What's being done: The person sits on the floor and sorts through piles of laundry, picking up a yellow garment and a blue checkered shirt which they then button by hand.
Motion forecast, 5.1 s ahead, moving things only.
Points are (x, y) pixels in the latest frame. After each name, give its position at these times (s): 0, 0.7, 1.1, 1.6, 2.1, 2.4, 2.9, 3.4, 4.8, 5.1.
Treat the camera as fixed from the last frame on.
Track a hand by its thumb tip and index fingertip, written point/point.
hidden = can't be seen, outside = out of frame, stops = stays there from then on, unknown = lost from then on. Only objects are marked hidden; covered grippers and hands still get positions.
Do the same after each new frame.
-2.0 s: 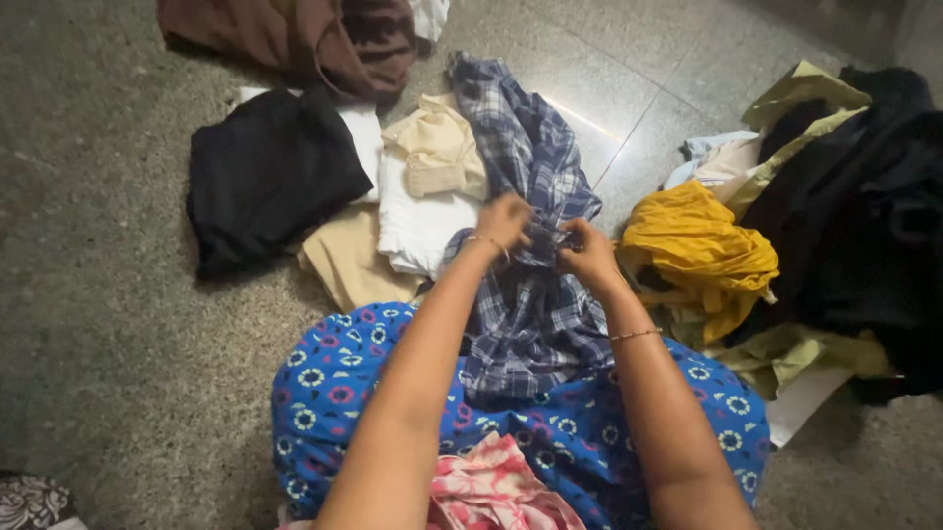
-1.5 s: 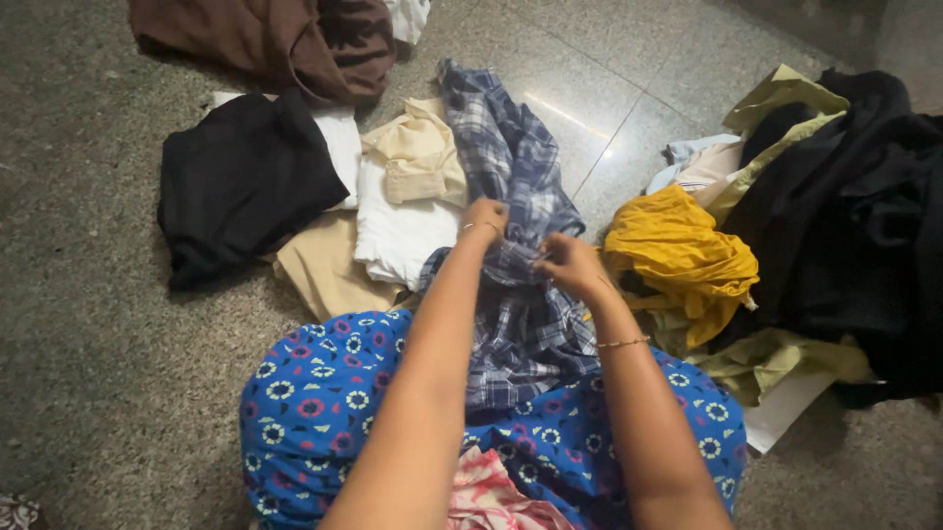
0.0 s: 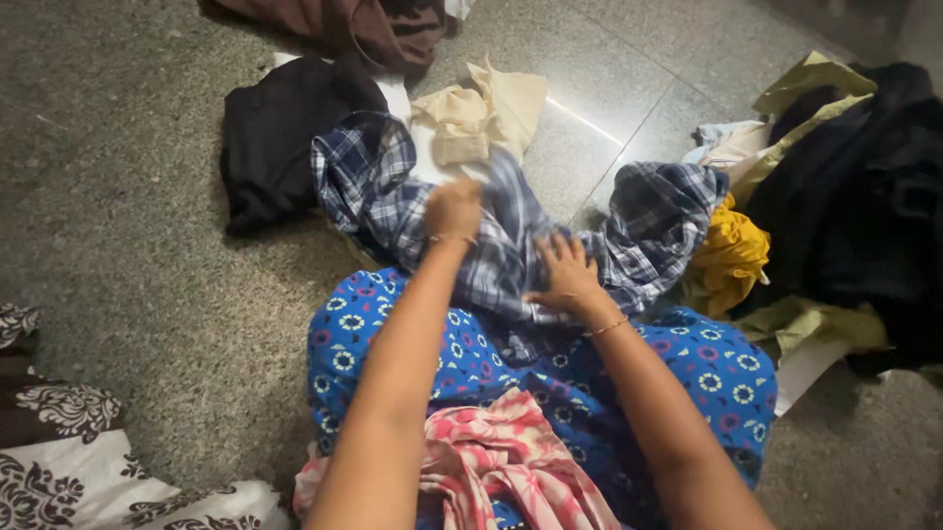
blue checkered shirt: (508, 253) (510, 217) (476, 232) (463, 249) (492, 251) (505, 266) (485, 256) (486, 253) stops
left hand: (477, 193)/(473, 191) (480, 219)/(475, 222) (534, 206)/(534, 210) (520, 191)/(522, 193) (544, 265)/(540, 244) (528, 248)/(530, 230) (535, 251)/(536, 230) (542, 239)/(539, 228) (534, 242)/(532, 233) (533, 242)/(532, 233)
right hand: (531, 300)/(537, 237) (522, 306)/(523, 267) (538, 199)/(550, 186) (586, 195)/(578, 180) (588, 221)/(598, 221) (579, 221)/(577, 211) (531, 252)/(560, 211) (557, 236)/(563, 231) (551, 243)/(553, 237) (551, 243)/(552, 237)

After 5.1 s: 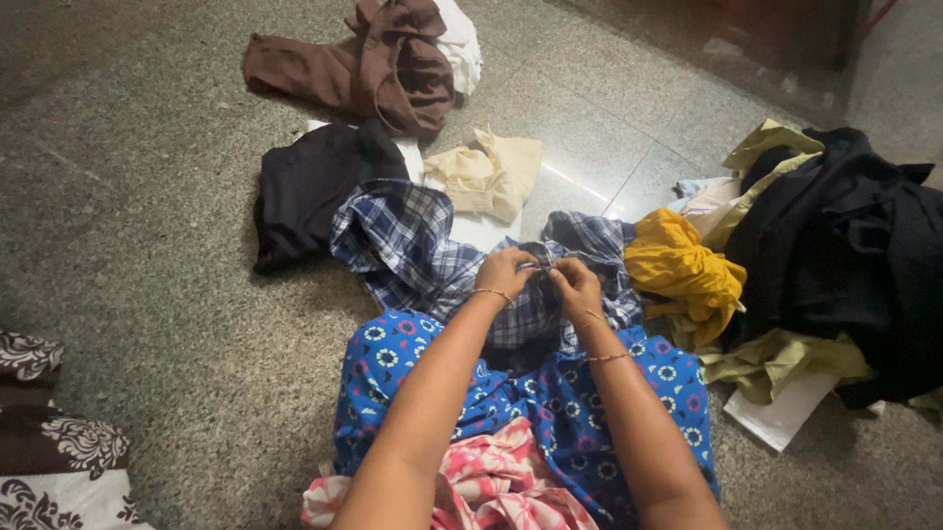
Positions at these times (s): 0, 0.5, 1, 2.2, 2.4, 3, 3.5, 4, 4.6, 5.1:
blue checkered shirt: (489, 277) (488, 277) (487, 276) (512, 275) (510, 282) (491, 242) (502, 270) (508, 266) (489, 265) (488, 265)
left hand: (535, 270)/(534, 262) (537, 271)/(533, 261) (532, 270)/(529, 263) (513, 268)/(516, 262) (524, 261)/(525, 254) (598, 172)/(600, 164) (498, 229)/(497, 222) (497, 223)/(497, 222) (542, 271)/(540, 261) (545, 267)/(544, 259)
right hand: (551, 273)/(552, 268) (549, 270)/(556, 266) (546, 272)/(547, 268) (581, 281)/(583, 281) (576, 285)/(579, 274) (678, 241)/(681, 223) (531, 270)/(547, 252) (546, 267)/(554, 246) (552, 260)/(552, 253) (560, 261)/(564, 264)

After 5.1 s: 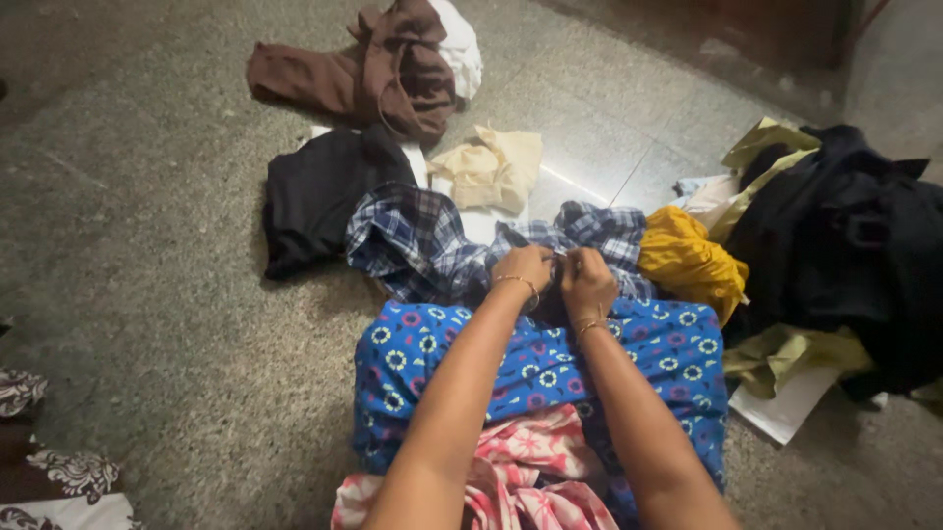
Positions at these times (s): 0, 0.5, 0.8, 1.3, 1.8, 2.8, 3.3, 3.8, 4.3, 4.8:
left hand: (551, 260)/(550, 253) (549, 262)/(549, 253) (553, 268)/(548, 253) (551, 269)/(549, 254) (553, 274)/(549, 259) (547, 266)/(544, 260) (553, 262)/(557, 246) (527, 226)/(533, 227) (545, 242)/(541, 229) (539, 246)/(541, 248)
right hand: (567, 254)/(571, 257) (567, 259)/(571, 261) (564, 261)/(567, 259) (560, 266)/(560, 268) (555, 267)/(559, 267) (550, 267)/(557, 265) (561, 260)/(562, 265) (609, 231)/(607, 239) (554, 209)/(558, 189) (552, 258)/(559, 251)

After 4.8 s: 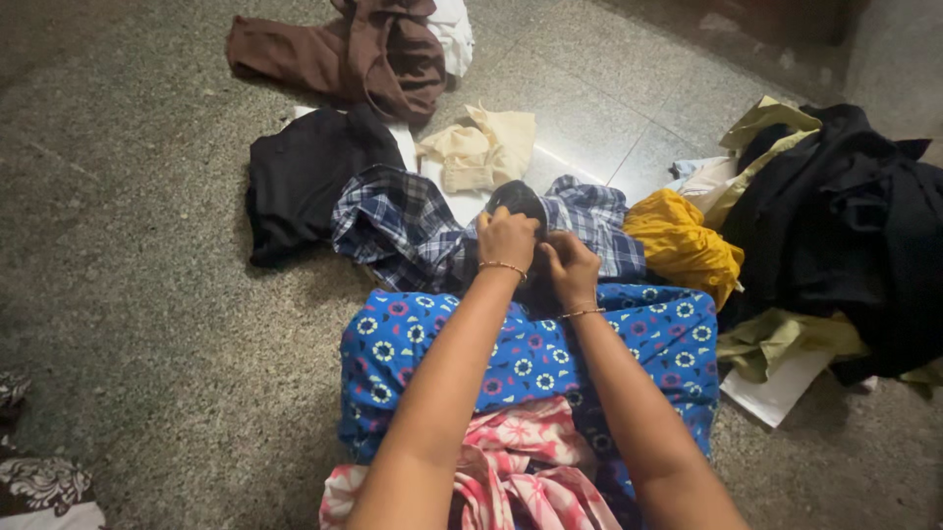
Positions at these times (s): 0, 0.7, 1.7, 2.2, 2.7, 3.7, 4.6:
left hand: (531, 232)/(533, 234) (536, 247)/(530, 246) (528, 247)/(534, 242) (525, 240)/(540, 244) (530, 238)/(537, 234) (540, 225)/(540, 226) (511, 208)/(499, 196)
right hand: (545, 245)/(552, 238) (549, 245)/(551, 243) (547, 249)/(551, 246) (551, 248)/(553, 247) (572, 237)/(575, 237) (552, 249)/(557, 243) (551, 251)/(558, 239)

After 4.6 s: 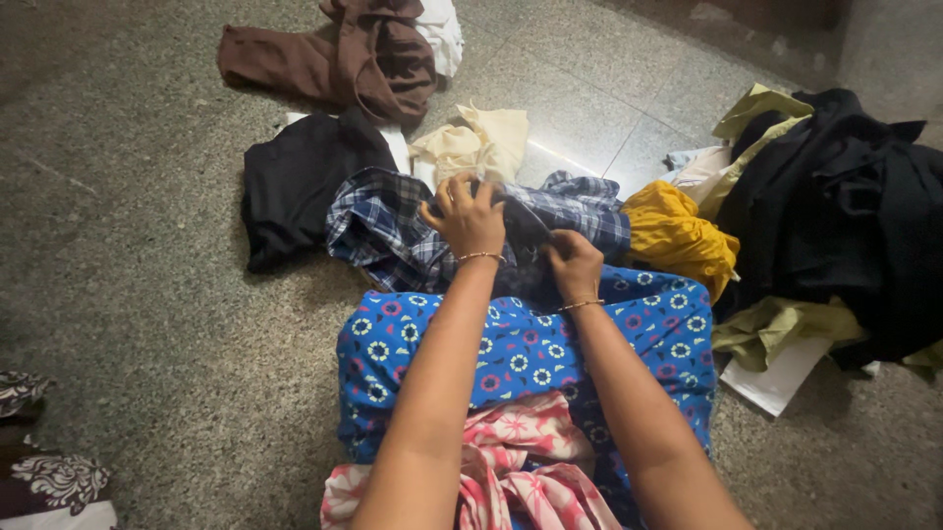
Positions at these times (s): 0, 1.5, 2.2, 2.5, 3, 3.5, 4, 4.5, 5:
left hand: (505, 204)/(493, 192) (537, 241)/(526, 242) (533, 236)/(531, 230) (531, 237)/(534, 230) (492, 221)/(491, 226) (538, 252)/(541, 241) (509, 228)/(516, 222) (512, 249)/(510, 237) (535, 241)/(531, 241)
right hand: (547, 245)/(555, 234) (543, 239)/(547, 239) (547, 241)/(551, 239) (550, 241)/(553, 238) (583, 229)/(587, 230) (558, 235)/(562, 233) (535, 259)/(534, 254) (570, 228)/(574, 227) (545, 245)/(549, 242)

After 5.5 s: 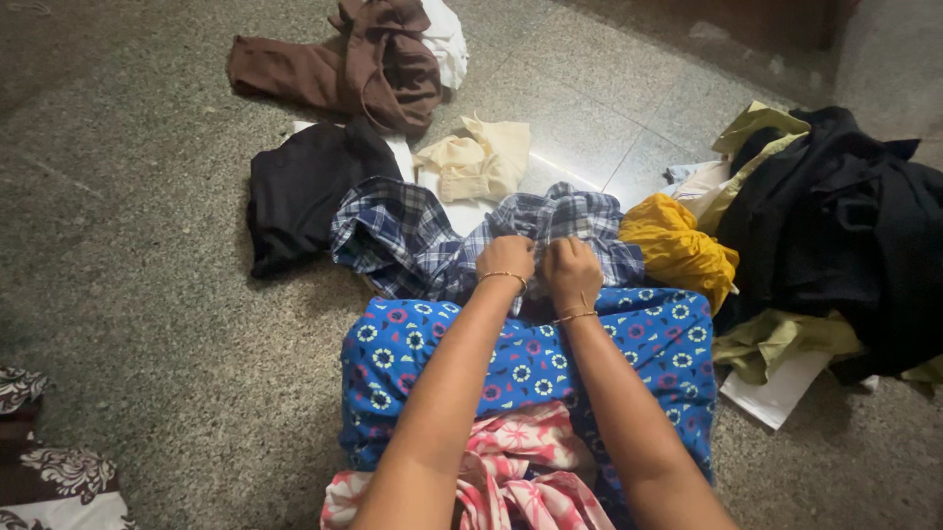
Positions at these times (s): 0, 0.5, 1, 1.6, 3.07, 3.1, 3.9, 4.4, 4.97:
blue checkered shirt: (483, 247) (484, 248) (482, 248) (482, 248) (509, 239) (508, 239) (506, 250) (506, 248) (491, 245)
left hand: (532, 251)/(533, 248) (525, 246)/(529, 243) (525, 245)/(534, 243) (527, 245)/(537, 245) (505, 213)/(505, 200) (504, 212)/(503, 198) (495, 216)/(494, 197) (505, 217)/(506, 200) (544, 255)/(529, 235)
right hand: (549, 248)/(554, 251) (543, 255)/(545, 252) (550, 252)/(551, 250) (554, 249)/(558, 250) (550, 247)/(557, 231) (554, 244)/(561, 229) (547, 247)/(552, 236) (544, 265)/(550, 241) (563, 250)/(561, 241)

